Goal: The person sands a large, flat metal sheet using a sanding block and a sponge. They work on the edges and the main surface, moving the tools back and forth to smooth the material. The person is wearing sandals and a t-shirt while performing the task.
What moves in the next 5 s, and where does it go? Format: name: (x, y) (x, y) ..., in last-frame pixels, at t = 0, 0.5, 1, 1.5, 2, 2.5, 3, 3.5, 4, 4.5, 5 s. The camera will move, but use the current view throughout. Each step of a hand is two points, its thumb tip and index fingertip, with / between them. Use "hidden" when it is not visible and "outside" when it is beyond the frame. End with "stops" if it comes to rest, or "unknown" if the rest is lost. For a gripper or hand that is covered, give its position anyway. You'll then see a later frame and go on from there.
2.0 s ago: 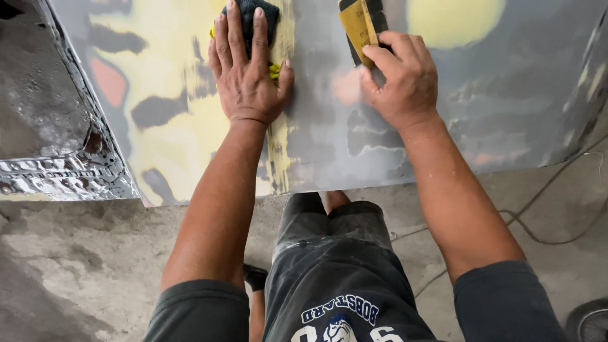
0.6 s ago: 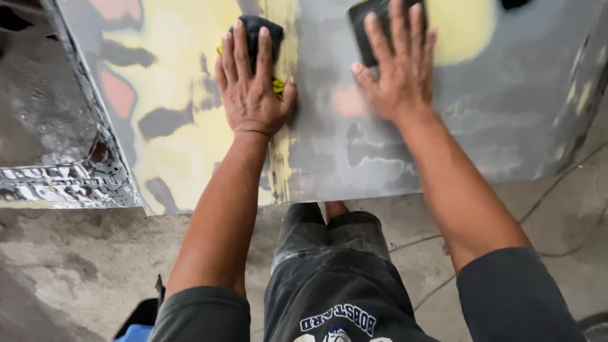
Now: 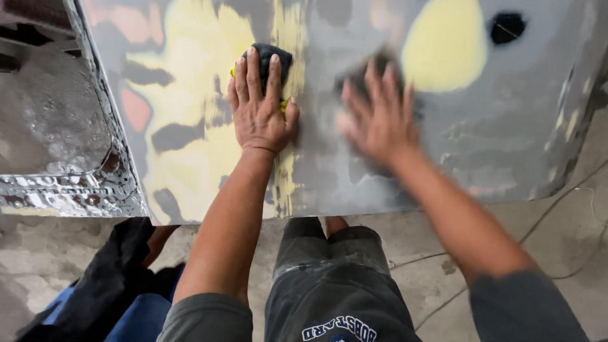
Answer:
small black sanding block with yellow-backed sandpaper: (369, 81) (343, 147) (360, 100) (336, 102) (346, 54) (447, 105) (527, 86) (533, 148) (595, 47) outside outside
dark gray and yellow sponge: (264, 68) (265, 68) (264, 67) (265, 66) (265, 63) (340, 94) (420, 84) (501, 157) (579, 10) outside outside
left hand: (290, 100)/(273, 55) (290, 101)/(275, 56) (290, 100)/(273, 55) (291, 99)/(274, 54) (292, 97)/(275, 52) (354, 124)/(352, 88) (437, 115)/(443, 77) (522, 172)/(528, 144) (587, 44)/(593, 2) (578, 17)/outside outside
right hand: (340, 126)/(342, 84) (334, 180)/(328, 150) (359, 118)/(364, 100) (347, 119)/(338, 103) (345, 99)/(333, 78) (443, 130)/(438, 112) (525, 111)/(521, 91) (542, 167)/(533, 150) (562, 105)/(589, 61) outside (587, 50)/(581, 21)

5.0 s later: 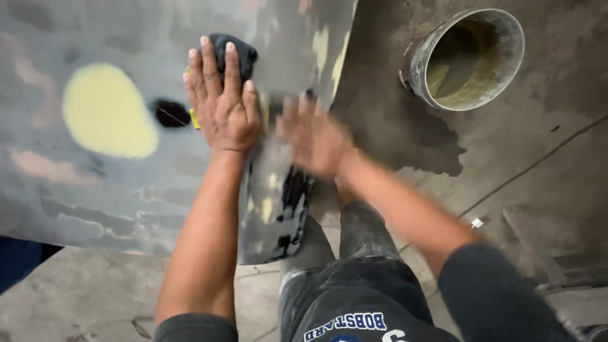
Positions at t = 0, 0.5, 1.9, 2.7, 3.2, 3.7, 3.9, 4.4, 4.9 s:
small black sanding block with yellow-backed sandpaper: (293, 106) (285, 137) (303, 33) outside (304, 11) outside (302, 40) outside outside
dark gray and yellow sponge: (226, 60) (225, 47) outside outside outside outside outside stops
left hand: (250, 84)/(230, 45) (251, 72)/(230, 29) outside outside outside outside outside outside outside
right hand: (290, 150)/(276, 124) (288, 168)/(275, 136) (297, 77)/(291, 34) outside (295, 65)/(289, 5) (284, 2)/outside (292, 82)/(286, 30) (281, 31)/outside outside

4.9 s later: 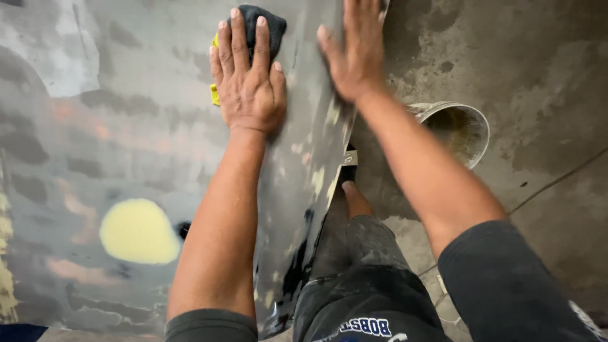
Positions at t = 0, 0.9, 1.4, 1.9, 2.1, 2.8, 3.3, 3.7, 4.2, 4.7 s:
small black sanding block with yellow-backed sandpaper: (313, 121) (325, 112) (369, 48) (312, 138) (351, 13) (344, 30) (350, 13) (301, 108) (279, 216) (297, 139)
dark gray and yellow sponge: (254, 32) (252, 31) (252, 31) (252, 33) (252, 31) (252, 31) (254, 31) (248, 41) (217, 65) (216, 66)
left hand: (276, 66)/(259, 18) (275, 67)/(257, 19) (275, 67)/(258, 18) (276, 68)/(258, 19) (276, 68)/(258, 20) (277, 67)/(258, 19) (276, 66)/(258, 19) (263, 78)/(252, 31) (243, 93)/(222, 52) (244, 93)/(221, 52)
right hand: (320, 43)/outside (319, 133)/(320, 108) (361, 47)/(369, 43) (300, 168)/(306, 135) (315, 77)/(346, 35) (308, 97)/(339, 50) (312, 68)/(345, 28) (296, 149)/(289, 115) (290, 241)/(275, 211) (286, 184)/(288, 145)

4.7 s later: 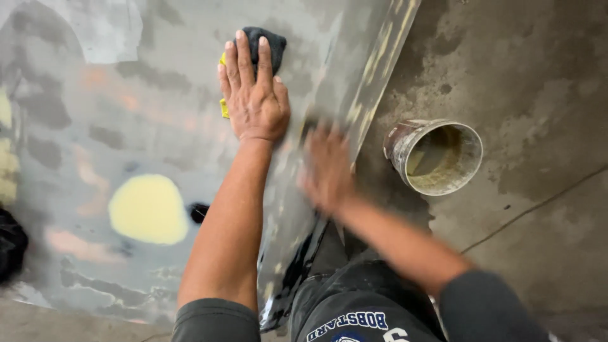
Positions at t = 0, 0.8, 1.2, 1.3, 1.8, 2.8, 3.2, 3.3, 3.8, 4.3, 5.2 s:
small black sanding block with yellow-backed sandpaper: (320, 131) outside outside outside outside (367, 6) outside outside outside outside outside
dark gray and yellow sponge: (256, 52) outside outside outside outside outside stops
left hand: (277, 81)/(263, 39) (324, 26)/outside outside outside outside outside stops
right hand: (304, 174)/(311, 136) (345, 66)/(369, 13) (364, 30)/outside outside (354, 44)/outside (348, 60)/(354, 3) outside outside outside outside (361, 34)/outside

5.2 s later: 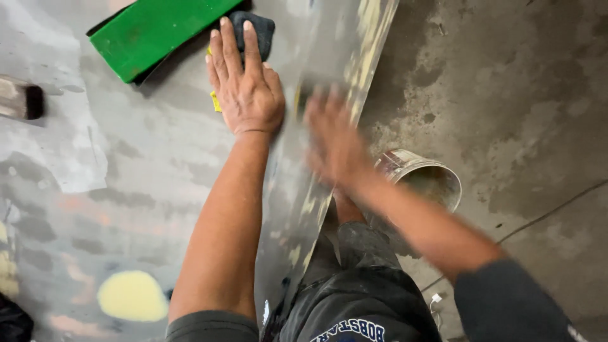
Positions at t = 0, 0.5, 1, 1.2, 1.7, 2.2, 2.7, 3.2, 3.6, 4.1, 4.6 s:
small black sanding block with yellow-backed sandpaper: (317, 99) (320, 112) (323, 123) (324, 128) (375, 37) (374, 31) (325, 178) (315, 187) (322, 128) (331, 41) (303, 129)
right hand: (304, 151)/(312, 107) (315, 71)/(326, 20) (328, 60)/(342, 19) (308, 171)/(323, 127) (347, 81)/(376, 44) (351, 71)/(378, 35) (310, 208)/(324, 167) (302, 225)/(314, 182) (326, 69)/(352, 25) (324, 101)/(333, 51) (307, 165)/(299, 121)

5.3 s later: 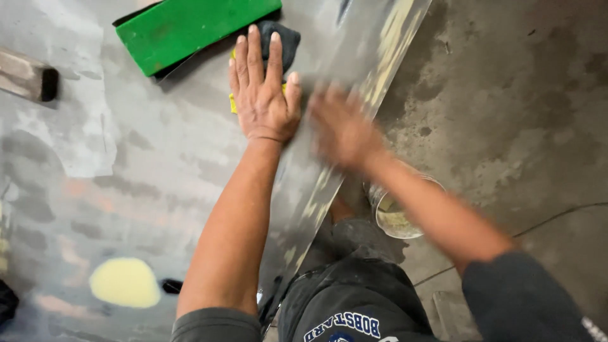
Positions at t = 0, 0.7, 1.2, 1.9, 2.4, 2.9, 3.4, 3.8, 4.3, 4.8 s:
small black sanding block with yellow-backed sandpaper: (325, 98) (330, 23) (329, 96) (364, 22) (312, 156) (309, 154) outside (386, 13) (348, 101) (403, 21)
dark gray and yellow sponge: (270, 48) (270, 48) (270, 49) (269, 50) (268, 49) (270, 49) (311, 48) outside outside outside
left hand: (297, 75)/(275, 34) (305, 78)/(275, 36) (307, 83)/(274, 38) (308, 82)/(273, 37) (309, 81)/(275, 36) (304, 80)/(275, 35) (335, 84)/(329, 36) outside outside outside
right hand: (318, 131)/(316, 97) (319, 77)/(321, 31) (329, 136)/(315, 99) (349, 84)/(354, 37) (318, 188)/(303, 158) (303, 183)/(303, 138) (350, 55)/(373, 6) (355, 67)/(373, 15) (339, 138)/(341, 98) (367, 61)/(397, 14)

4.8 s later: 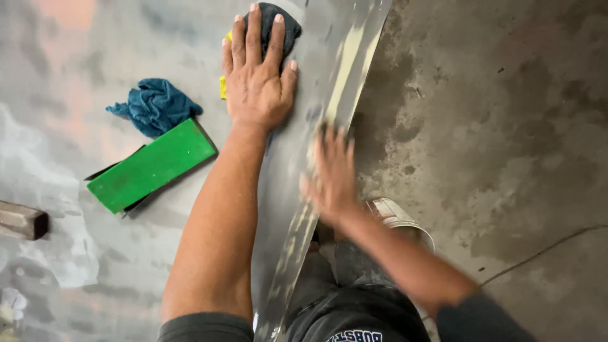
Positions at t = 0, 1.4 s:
small black sanding block with yellow-backed sandpaper: (331, 135) (348, 122)
right hand: (304, 171)/(325, 129) (326, 150)/(347, 112)

